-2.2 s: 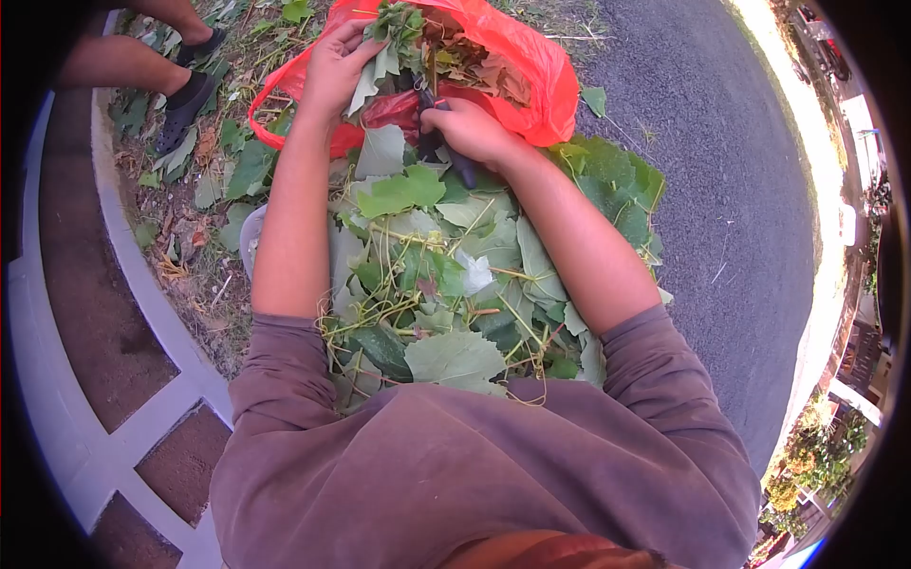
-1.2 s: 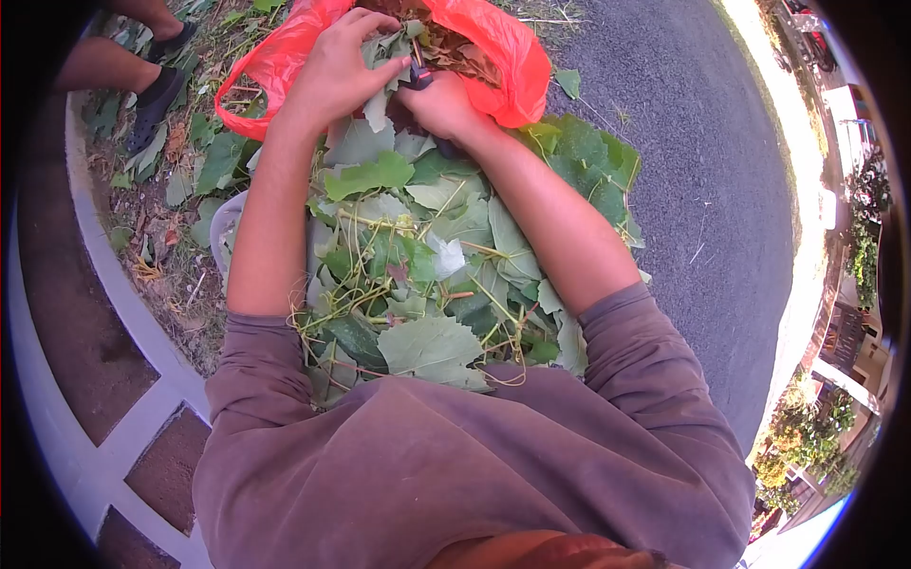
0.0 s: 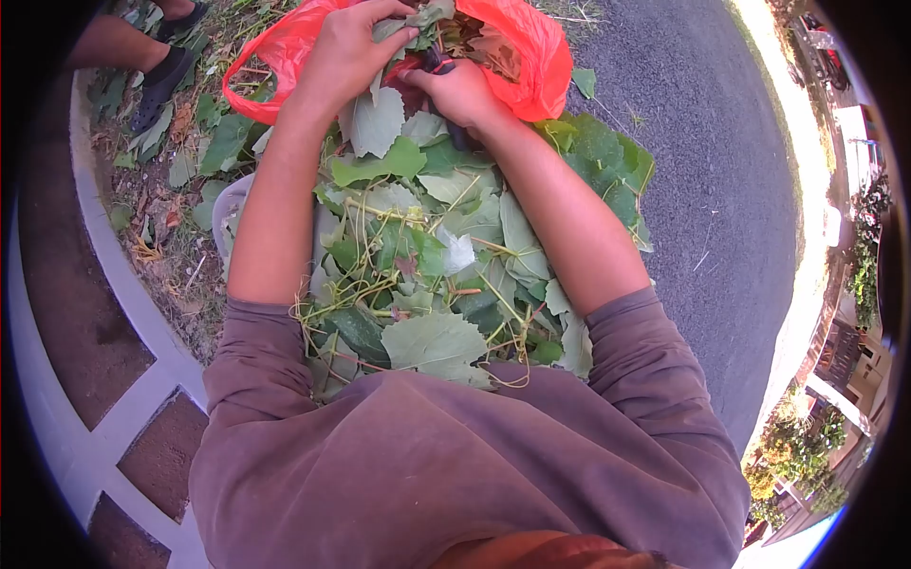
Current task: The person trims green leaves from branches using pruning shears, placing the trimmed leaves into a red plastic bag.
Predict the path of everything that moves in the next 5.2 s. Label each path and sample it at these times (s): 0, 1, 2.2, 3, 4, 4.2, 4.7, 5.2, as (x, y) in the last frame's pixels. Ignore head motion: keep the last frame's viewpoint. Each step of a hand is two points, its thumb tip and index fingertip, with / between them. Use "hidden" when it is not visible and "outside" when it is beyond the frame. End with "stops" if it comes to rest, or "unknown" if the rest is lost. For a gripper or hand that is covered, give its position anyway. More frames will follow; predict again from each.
black pruning shears: (441, 77) (425, 85) (418, 84) (433, 73) (422, 88) (431, 85) (435, 71) (427, 78)
small bunch of green leaves: (401, 40) (397, 44) (381, 36) (385, 39) (385, 39) (399, 42) (396, 42) (383, 24)
left hand: (419, 37)/(412, 15) (401, 40)/(404, 22) (379, 22)/(387, 4) (403, 24)/(396, 8) (403, 17)/(394, 7) (412, 29)/(404, 14) (413, 25)/(402, 8) (392, 13)/outside
right hand: (402, 76)/(407, 84) (406, 91)/(403, 94) (407, 90)/(404, 97) (403, 79)/(411, 91) (411, 84)/(407, 94) (421, 78)/(411, 89) (422, 75)/(418, 82) (412, 73)/(409, 87)

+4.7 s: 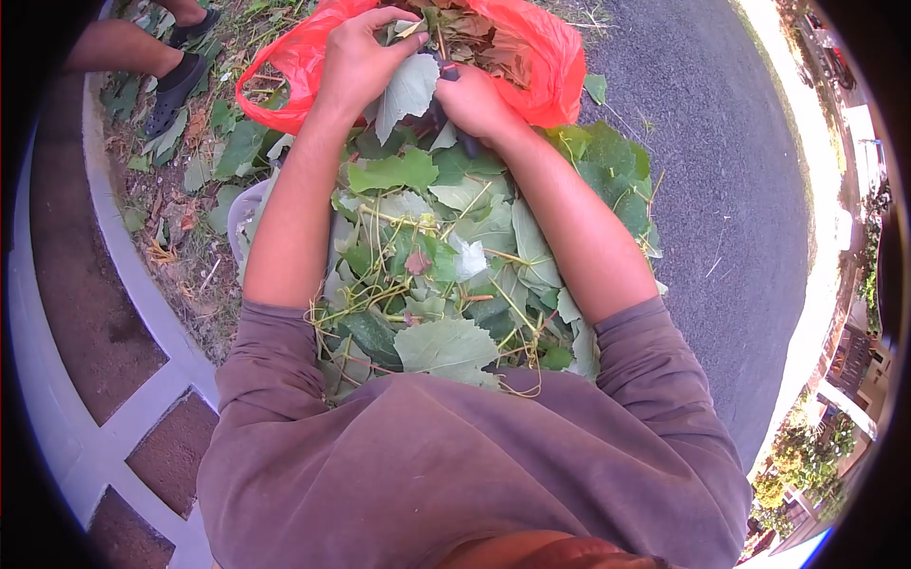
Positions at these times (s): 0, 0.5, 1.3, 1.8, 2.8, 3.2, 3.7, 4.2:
small bunch of green leaves: (407, 51) (394, 34) (403, 46) (406, 48) (386, 38) (383, 59) (387, 57) (381, 49)
left hand: (423, 34)/(413, 17) (403, 23)/(398, 7) (417, 38)/(411, 24) (429, 38)/(423, 14) (401, 28)/(401, 17) (411, 47)/(408, 41) (418, 40)/(415, 30) (404, 45)/(397, 37)
right hand: (434, 84)/(431, 91) (424, 81)/(422, 95) (424, 86)/(422, 99) (426, 81)/(423, 90) (425, 79)/(416, 90) (423, 85)/(420, 96) (426, 83)/(434, 100) (414, 88)/(422, 101)

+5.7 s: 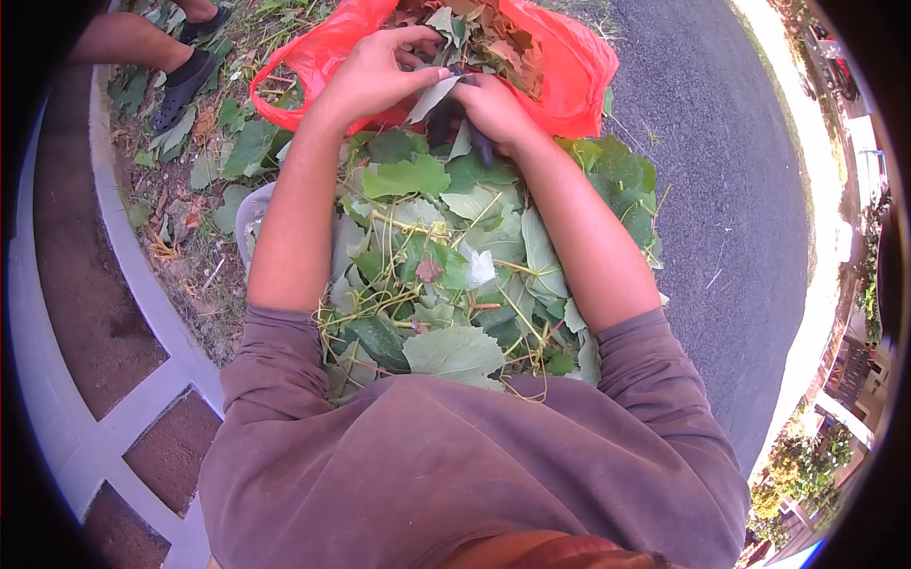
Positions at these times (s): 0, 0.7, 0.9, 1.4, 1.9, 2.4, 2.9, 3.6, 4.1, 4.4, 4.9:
black pruning shears: (458, 95) (443, 103) (443, 94) (457, 82) (466, 81) (433, 85) (423, 87) (408, 103) (418, 82) (572, 11) (628, 128)
small bunch of green leaves: (434, 78) (403, 28) (437, 33) (445, 25) (391, 15) hidden hidden hidden hidden hidden hidden
left hand: (444, 74)/(436, 48) (366, 11)/(365, 6) (410, 29)/(404, 21) (426, 49)/(411, 31) (393, 31)/(383, 15) (376, 12)/outside (437, 56)/(430, 25) (420, 74)/(431, 51) outside outside unknown
right hand: (440, 85)/(431, 99) (424, 108)/(425, 124) (423, 100)/(420, 115) (428, 86)/(435, 98) (452, 73)/(442, 90) (459, 62)/(403, 79) (434, 80)/(398, 82) (413, 105)/(384, 111) (429, 85)/(391, 81) (592, 21)/outside unknown

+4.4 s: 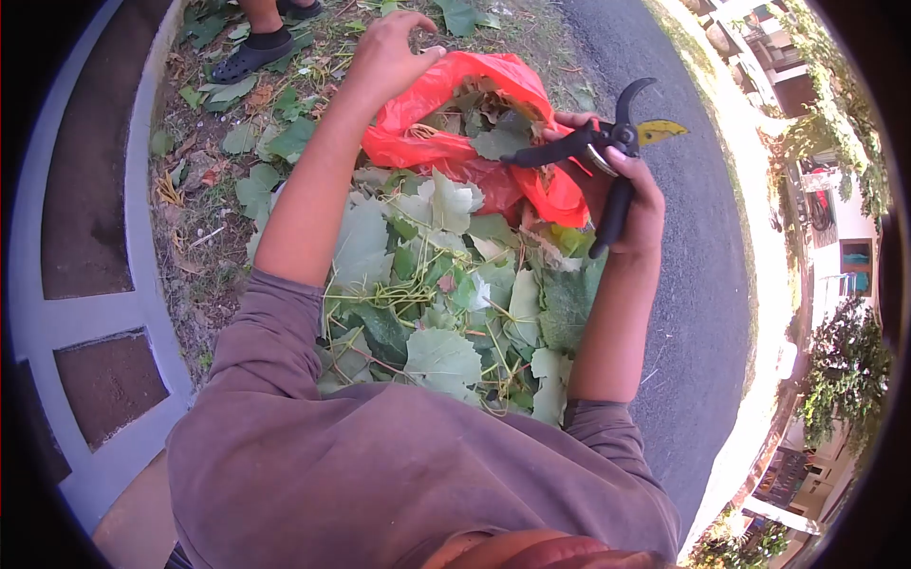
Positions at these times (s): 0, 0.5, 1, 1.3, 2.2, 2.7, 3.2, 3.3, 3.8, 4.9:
black pruning shears: (612, 144) (616, 207) (615, 254) (576, 224) (700, 295) (625, 414) (512, 441) stops

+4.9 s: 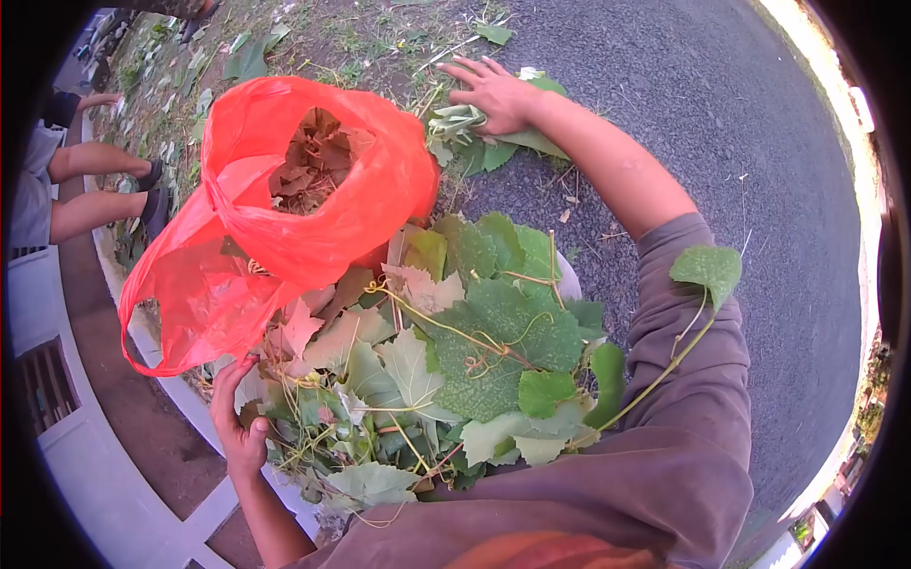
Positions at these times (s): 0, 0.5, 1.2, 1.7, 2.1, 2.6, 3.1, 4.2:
bundle of leafy vine cuttings: (487, 128) (492, 81) (577, 65) (584, 113) (633, 263) (664, 373) (662, 366) (801, 348)
left hand: (269, 423)/(247, 363) (244, 401)/(231, 363) (245, 401)/(237, 362) (248, 432)/(242, 379) (237, 466)/(228, 404) (250, 478)/(240, 408) (251, 509)/(235, 445) (247, 532)/(232, 478)
right hand: (477, 123)/(447, 95) (488, 74)/(478, 53) (582, 50)/(592, 37) (597, 115)/(597, 91) (654, 263)/(642, 224) (642, 387)/(668, 352) (650, 379)/(671, 357) (802, 355)/(802, 332)

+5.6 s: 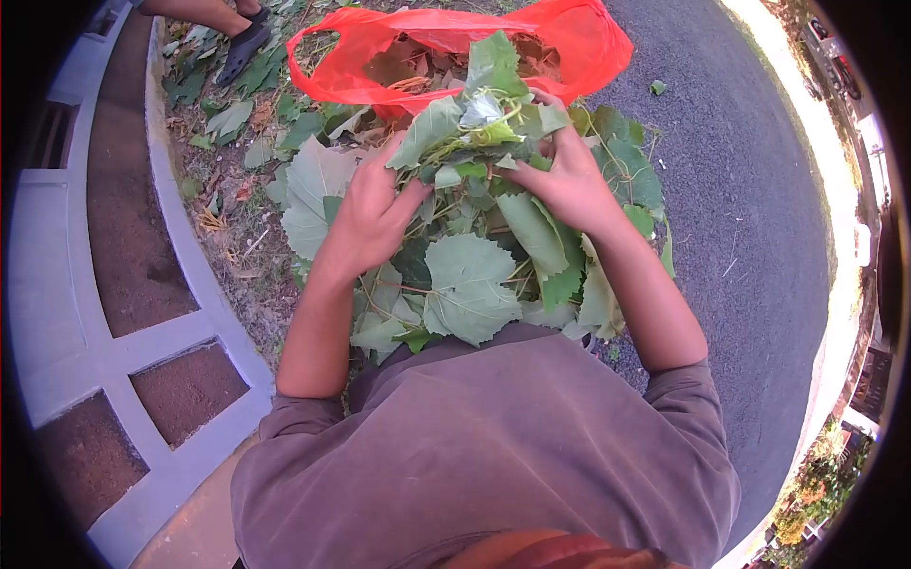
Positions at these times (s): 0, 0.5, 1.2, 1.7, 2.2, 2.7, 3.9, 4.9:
bundle of leafy vine cuttings: (477, 125) (390, 106) (493, 142) (519, 181) (513, 205) (455, 200) (244, 59) (213, 115)
left hand: (423, 181)/(432, 132) (361, 170)/(367, 155) (478, 207)/(479, 149) (474, 234)/(482, 173) (499, 236)/(519, 153) (498, 221)/(457, 144) unknown
right hand: (504, 155)/(521, 99) (565, 299)/(548, 189) (529, 209)/(512, 188) (520, 231)/(530, 140) (481, 247)/(508, 174) (539, 249)/(450, 168) (440, 273)/(468, 132) (547, 258)/(542, 216)

